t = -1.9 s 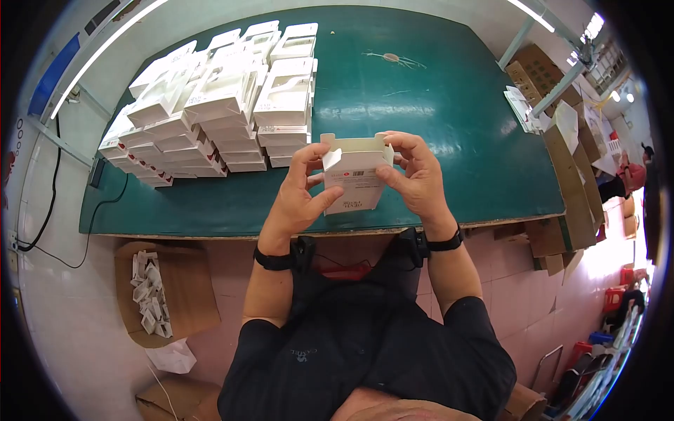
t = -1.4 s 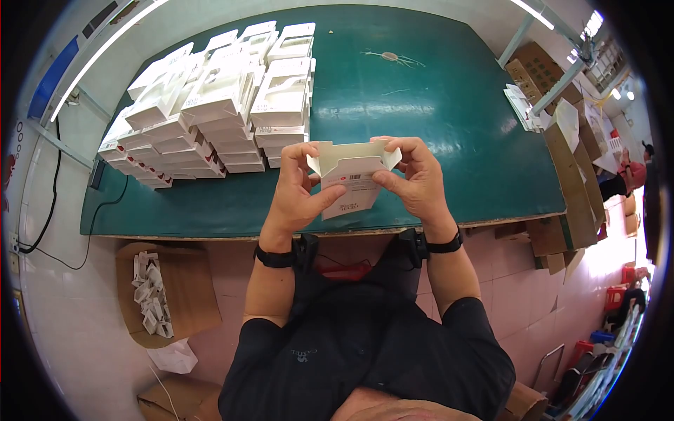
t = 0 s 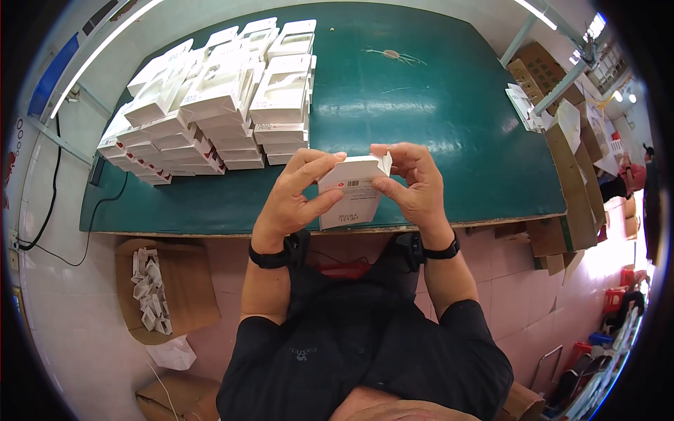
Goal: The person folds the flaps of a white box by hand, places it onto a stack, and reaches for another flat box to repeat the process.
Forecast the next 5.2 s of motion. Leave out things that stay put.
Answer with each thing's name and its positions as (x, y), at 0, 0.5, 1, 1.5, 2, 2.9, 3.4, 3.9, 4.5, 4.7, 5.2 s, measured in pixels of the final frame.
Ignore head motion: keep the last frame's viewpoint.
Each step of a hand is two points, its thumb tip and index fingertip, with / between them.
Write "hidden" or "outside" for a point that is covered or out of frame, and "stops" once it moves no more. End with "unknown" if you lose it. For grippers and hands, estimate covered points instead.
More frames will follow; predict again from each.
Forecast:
white window box: (351, 191) (349, 199) (347, 194) (349, 192) (351, 194) (354, 195) (354, 197) (360, 190) (379, 171) (377, 167) (369, 78)
left hand: (340, 196)/(343, 158) (340, 204)/(346, 177) (340, 198)/(337, 176) (342, 194)/(336, 172) (345, 197)/(335, 167) (350, 204)/(341, 178) (351, 204)/(339, 179) (347, 201)/(330, 165) (365, 211)/(377, 198) (365, 207)/(378, 194) (317, 211)/(314, 196)
right hand: (374, 182)/(387, 148) (371, 189)/(373, 173) (373, 182)/(370, 173) (375, 182)/(379, 152) (365, 191)/(368, 157) (366, 193)/(373, 174) (367, 194)/(376, 175) (375, 192)/(387, 153) (422, 190)/(412, 172) (421, 186)/(408, 169) (408, 102)/(395, 97)

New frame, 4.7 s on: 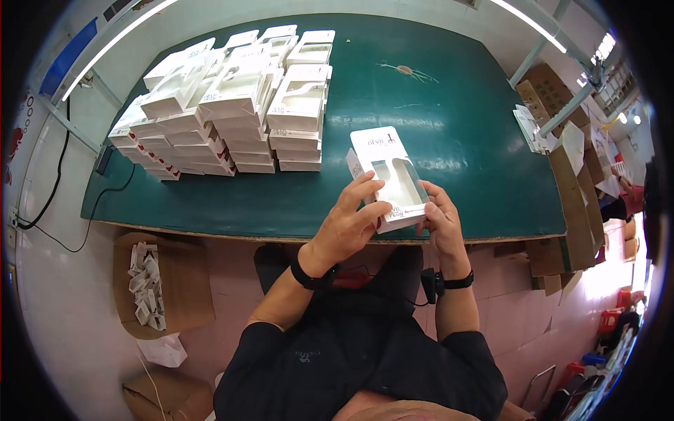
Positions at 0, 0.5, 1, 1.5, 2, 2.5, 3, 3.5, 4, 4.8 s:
white window box: (388, 180) (385, 93) (329, 37) (316, 37) (309, 42) stops
left hand: (374, 218)/(388, 206) (326, 219)/(324, 205) (325, 216)/(321, 206) (326, 217)/(320, 208) (327, 216)/(321, 207) stops
right hand: (429, 201)/(417, 184) (421, 120)/(409, 113) (343, 41)/(343, 50) (325, 36)/(330, 49) (318, 39)/(323, 54) (371, 57)/(374, 69) (505, 128)/(509, 134) (534, 149)/(540, 153) stops

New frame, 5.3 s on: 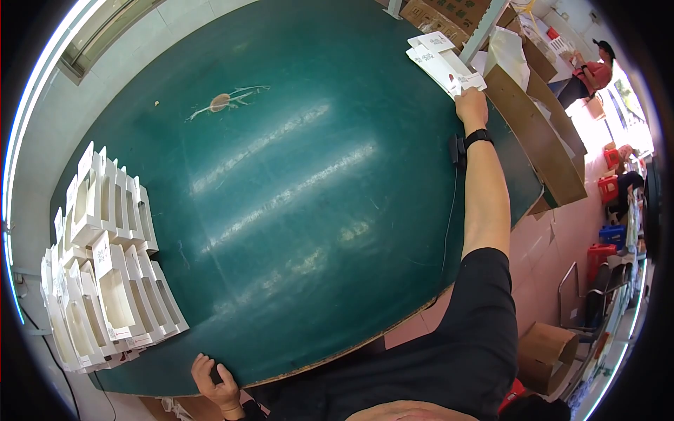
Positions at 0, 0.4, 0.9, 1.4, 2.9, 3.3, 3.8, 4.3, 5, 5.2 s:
white window box: (445, 65) (446, 65) (447, 61) (400, 117) (201, 379) (203, 380) (207, 383) (208, 388) (210, 400) (209, 406)
left hand: (217, 368)/(211, 364) (218, 368)/(211, 364) (218, 368)/(211, 363) (220, 369)/(210, 365) (212, 406)/(158, 368) (205, 406)/(156, 366) (202, 402)/(152, 375) (208, 406)/(162, 382) (214, 408)/(168, 393) (216, 411)/(175, 409)
right hand: (454, 97)/(465, 95) (455, 98)/(463, 96) (456, 99)/(461, 99) (440, 152)/(444, 153) (210, 404)/(190, 374) (208, 404)/(188, 375) (214, 405)/(193, 374) (212, 409)/(188, 381) (217, 417)/(192, 417) (218, 419)/outside

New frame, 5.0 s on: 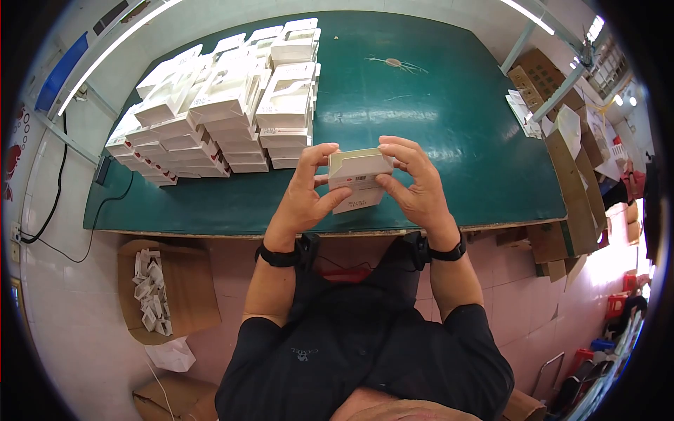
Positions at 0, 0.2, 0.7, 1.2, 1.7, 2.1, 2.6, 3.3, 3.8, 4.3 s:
white window box: (358, 180) (358, 182) (359, 182) (362, 189) (362, 192) (361, 194) (356, 195) (355, 198) stops
left hand: (350, 193)/(333, 149) (351, 196)/(341, 155) (349, 194)/(334, 165) (355, 199)/(349, 173) (357, 209)/(352, 183) (358, 216)/(355, 190) (355, 209)/(348, 186) (363, 207)/(361, 171) (332, 189)/(342, 185) (329, 180)/(334, 191)
right hand: (379, 178)/(383, 148) (378, 179)/(377, 150) (387, 176)/(392, 153) (392, 175)/(388, 157) (390, 176)/(392, 156) (386, 181)/(385, 168) (385, 183)/(381, 171) (377, 191)/(377, 180) (380, 193)/(382, 185) (377, 198)/(379, 191)

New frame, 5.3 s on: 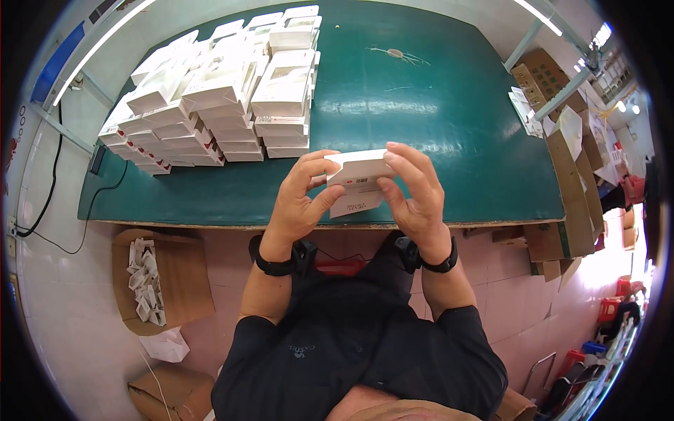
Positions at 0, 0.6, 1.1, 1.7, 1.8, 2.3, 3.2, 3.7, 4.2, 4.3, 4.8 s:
white window box: (356, 182) (358, 179) (360, 178) (368, 167) (371, 160) (364, 132) (290, 70) (284, 71) stops
left hand: (344, 193)/(336, 169) (346, 194)/(345, 168) (348, 193)/(344, 160) (351, 199)/(356, 172) (353, 199)/(360, 179) (346, 192)/(353, 176) (309, 205)/(304, 194) (310, 206)/(305, 196) (313, 207)/(309, 197) (315, 208)/(311, 198) (318, 205)/(316, 197)
right hand: (379, 180)/(384, 159) (374, 183)/(377, 163) (375, 184)/(383, 152) (392, 193)/(407, 152) (403, 185)/(413, 151) (410, 161)/(400, 138) (312, 75)/(311, 82) (302, 79)/(302, 88) (299, 77)/(300, 85) (302, 77)/(301, 86) (412, 99)/(409, 104)

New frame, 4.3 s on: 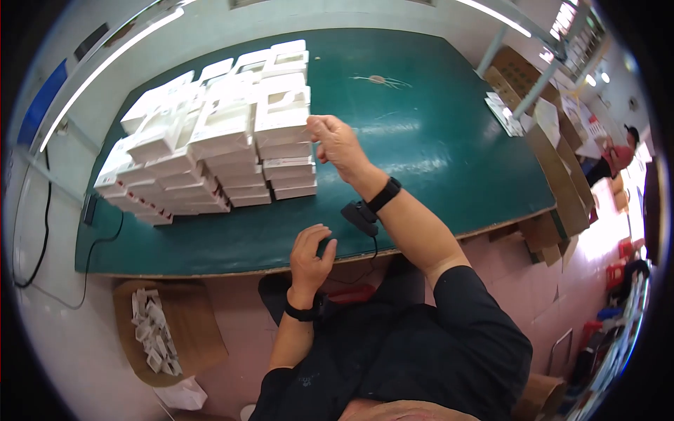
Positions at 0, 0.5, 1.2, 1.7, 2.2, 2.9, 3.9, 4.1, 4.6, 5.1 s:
white window box: (503, 114) (503, 114) (503, 114) (504, 112) (502, 111) (501, 111) (502, 111) (502, 111) (506, 111) (499, 130)
left hand: (334, 243)/(330, 234) (336, 240)/(333, 233) (337, 231)/(332, 222) (333, 234)/(328, 224) (330, 235)/(325, 226) (333, 233)/(328, 224) (330, 234)/(326, 226) (330, 234)/(326, 225) (331, 234)/(327, 225) (338, 231)/(333, 221)
right hand: (309, 118)/(306, 126) (409, 127)/(405, 131) (500, 140)/(507, 141) (506, 133)/(515, 129) (505, 128)/(516, 126) (507, 130)/(514, 129) (507, 131)/(511, 133) (505, 131)/(510, 134) (507, 135)/(511, 137) (509, 147)/(511, 148)

